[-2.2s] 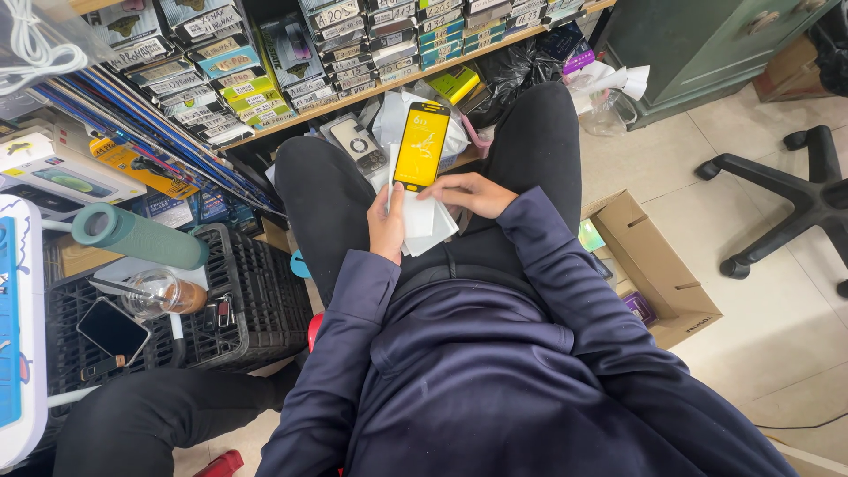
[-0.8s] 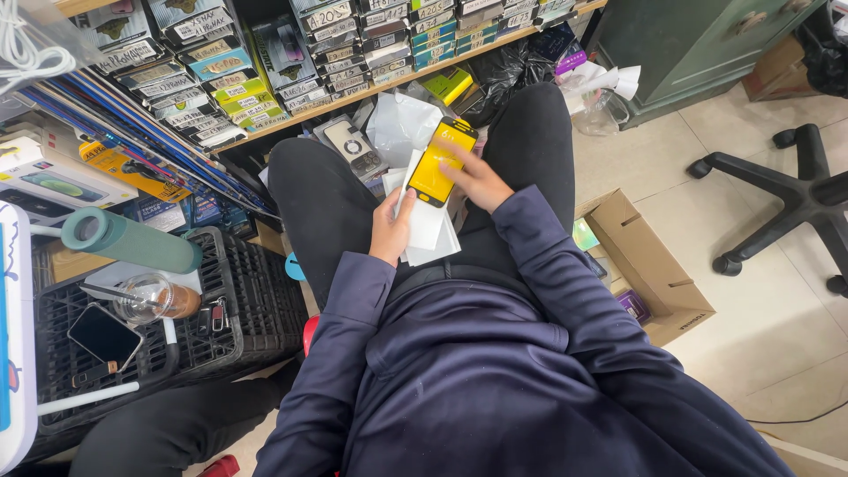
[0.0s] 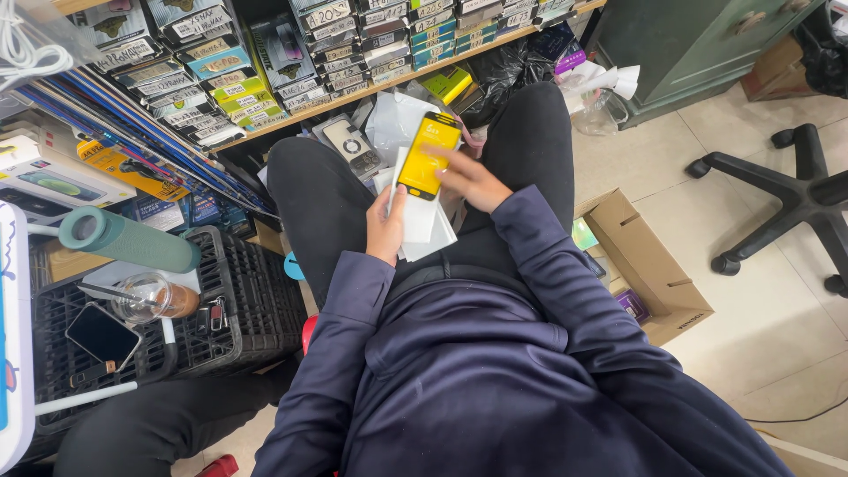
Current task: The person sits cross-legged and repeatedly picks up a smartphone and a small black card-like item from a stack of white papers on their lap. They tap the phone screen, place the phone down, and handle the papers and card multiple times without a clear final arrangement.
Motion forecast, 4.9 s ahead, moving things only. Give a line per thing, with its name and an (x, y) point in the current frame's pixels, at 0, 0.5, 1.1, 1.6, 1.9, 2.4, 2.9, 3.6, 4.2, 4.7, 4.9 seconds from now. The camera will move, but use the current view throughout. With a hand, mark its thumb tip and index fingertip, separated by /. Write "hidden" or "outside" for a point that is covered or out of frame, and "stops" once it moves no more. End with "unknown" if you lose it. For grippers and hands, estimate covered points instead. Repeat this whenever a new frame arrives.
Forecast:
left hand: (406, 185)/(408, 178) (405, 184)/(405, 176) (417, 191)/(420, 182) (419, 191)/(423, 185) (412, 189)/(415, 180) stops
right hand: (431, 169)/(422, 148) (440, 161)/(437, 129) (448, 152)/(460, 115) (446, 155)/(446, 123) (421, 196)/(407, 179) (423, 185)/(414, 165) (444, 158)/(450, 117) (437, 173)/(430, 148) (439, 172)/(433, 146) (431, 171)/(431, 140) (425, 186)/(417, 169)

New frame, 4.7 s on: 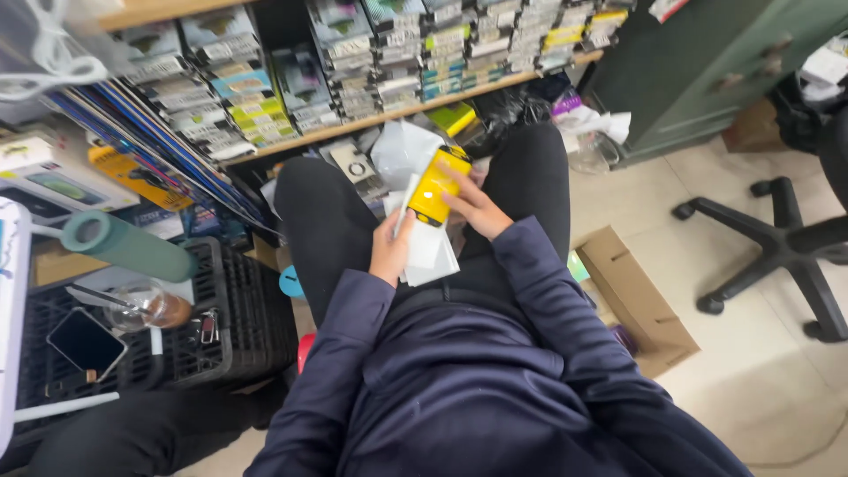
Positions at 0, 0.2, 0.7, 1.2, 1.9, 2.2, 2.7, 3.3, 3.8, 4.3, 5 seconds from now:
yellow screen protector: (439, 186) (439, 185) (456, 182) (479, 160) (458, 170) (453, 177) (435, 215) (480, 183) (630, 269) (598, 349) hidden
white paper sleeve: (424, 238) (423, 235) (440, 234) (432, 239) (433, 241) (434, 241) (431, 239) (481, 180) (633, 266) (599, 348) hidden
left hand: (416, 211)/(416, 204) (415, 210)/(417, 204) (434, 213)/(436, 209) (425, 212)/(428, 210) (429, 212)/(437, 216) (433, 215)/(439, 216) (426, 214)/(432, 213) (422, 217)/(435, 221) (431, 239)/(440, 231) (433, 240)/(441, 235) (426, 237)/(433, 226)
right hand: (436, 193)/(437, 164) (430, 207)/(422, 191) (462, 175)/(457, 169) (488, 158)/(485, 151) (464, 172)/(456, 173) (458, 179)/(457, 161) (448, 195)/(446, 170) (510, 151)/(514, 133) (670, 250)/(678, 254) (614, 355)/(621, 340) (510, 156)/(503, 150)

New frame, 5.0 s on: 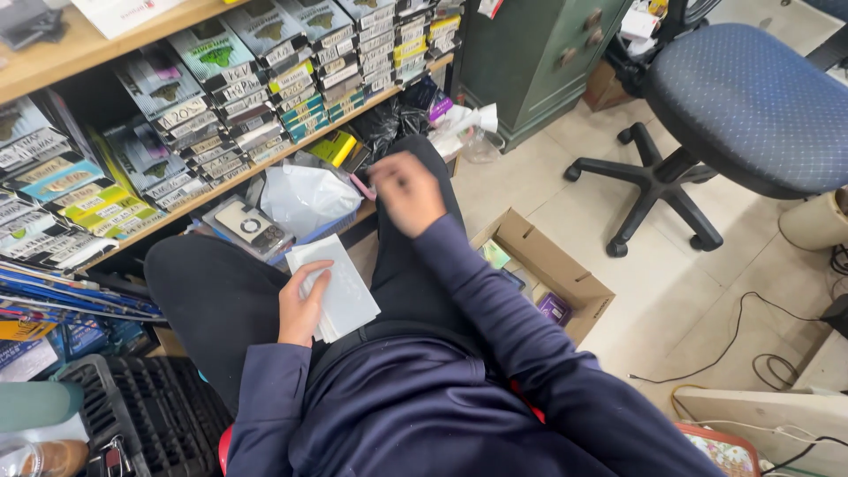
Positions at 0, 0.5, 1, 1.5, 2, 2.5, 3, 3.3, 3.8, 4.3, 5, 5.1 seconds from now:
black screen protector: hidden hidden hidden hidden hidden hidden hidden (339, 224) (338, 211) (348, 202) (314, 225) (317, 220)
left hand: (326, 272)/(330, 259) (312, 260)/(306, 245) (319, 263)/(323, 260) (328, 264)/(324, 260) (328, 265)/(327, 261) (330, 266)/(328, 263) (333, 266)/(332, 266) (334, 265)/(334, 265) (326, 260)/(328, 260) (320, 259)/(323, 255) (310, 257)/(301, 260) (307, 260)/(312, 259)
right hand: (381, 171)/(371, 167) (331, 231)/(326, 221) (332, 220)/(327, 220) (328, 214)/(324, 223) (325, 220)/(322, 229) (321, 238)/(322, 233) (327, 237)/(328, 236) (336, 209)/(334, 212) (331, 213)/(336, 224) (350, 189)/(352, 208) (322, 244)/(307, 231) (315, 258)/(298, 253)

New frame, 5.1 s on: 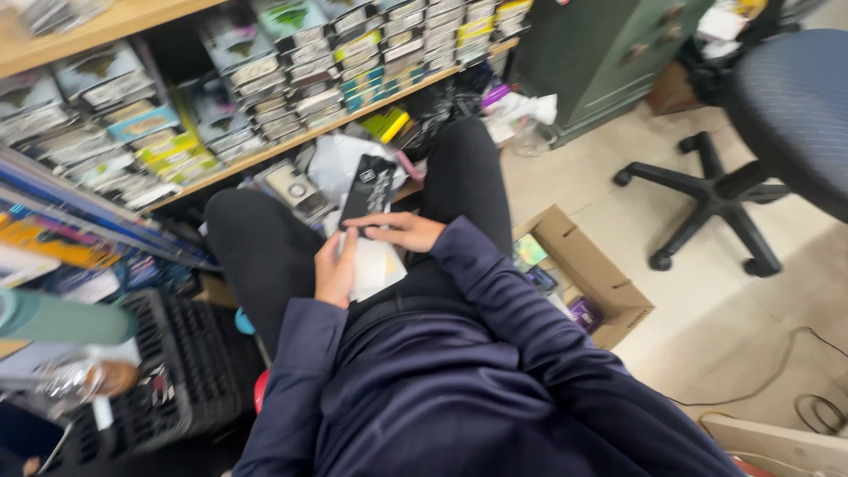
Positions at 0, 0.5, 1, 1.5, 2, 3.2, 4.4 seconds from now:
left hand: (352, 232)/(356, 231) (366, 225)/(373, 226) (366, 224)/(372, 224) (359, 222)/(365, 222) (349, 224)/(349, 219) (345, 229)/(348, 225) (353, 234)/(356, 231)
right hand: (362, 230)/(346, 223) (374, 216)/(362, 195) (377, 212)/(366, 187) (378, 207)/(367, 191) (373, 219)/(360, 197) (370, 228)/(356, 233) (368, 223)/(350, 216)

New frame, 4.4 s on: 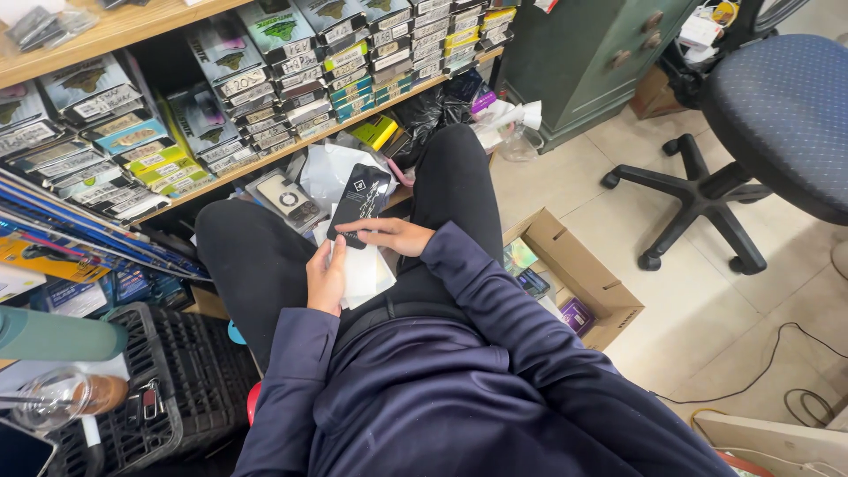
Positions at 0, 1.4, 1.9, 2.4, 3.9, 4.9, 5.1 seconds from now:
left hand: (342, 242)/(345, 239) (347, 240)/(348, 234) (346, 240)/(348, 234) (343, 243)/(343, 237) (331, 237)/(329, 229) (340, 235)/(338, 231) (346, 229)/(347, 225)
right hand: (355, 231)/(338, 224) (371, 199)/(372, 169) (370, 201)/(371, 170) (368, 200)/(367, 172) (347, 238)/(329, 232) (378, 194)/(370, 172) (374, 201)/(374, 176)

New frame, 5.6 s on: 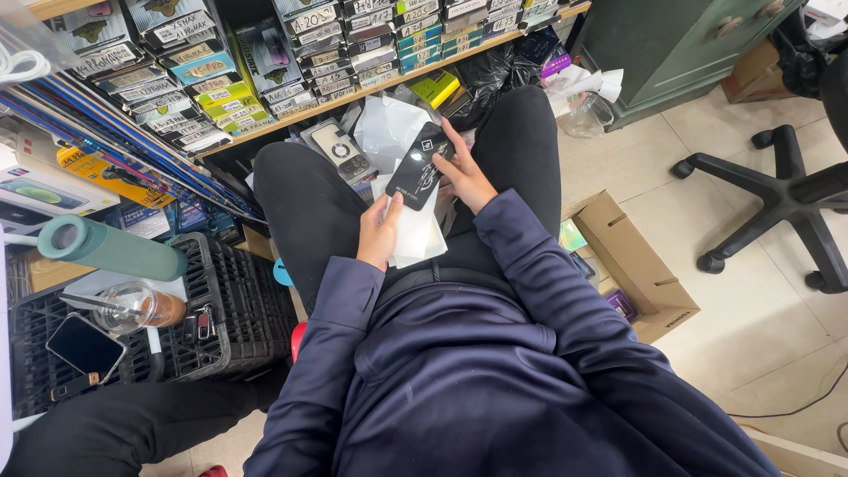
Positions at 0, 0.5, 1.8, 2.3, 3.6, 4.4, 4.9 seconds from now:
black screen protector: (421, 166) (421, 167) (423, 167) (419, 163) (406, 156) (419, 163) (423, 167)
left hand: (401, 192)/(405, 187) (401, 191)/(407, 193) (398, 196)/(405, 198) (392, 194)/(396, 194) (386, 197)/(387, 192) (399, 191)/(403, 186) (405, 192)/(410, 191)
right hand: (433, 156)/(441, 119) (428, 160)/(426, 132) (410, 195)/(395, 176) (411, 192)/(394, 176) (421, 174)/(408, 171) (431, 160)/(438, 122) (432, 156)/(436, 120)

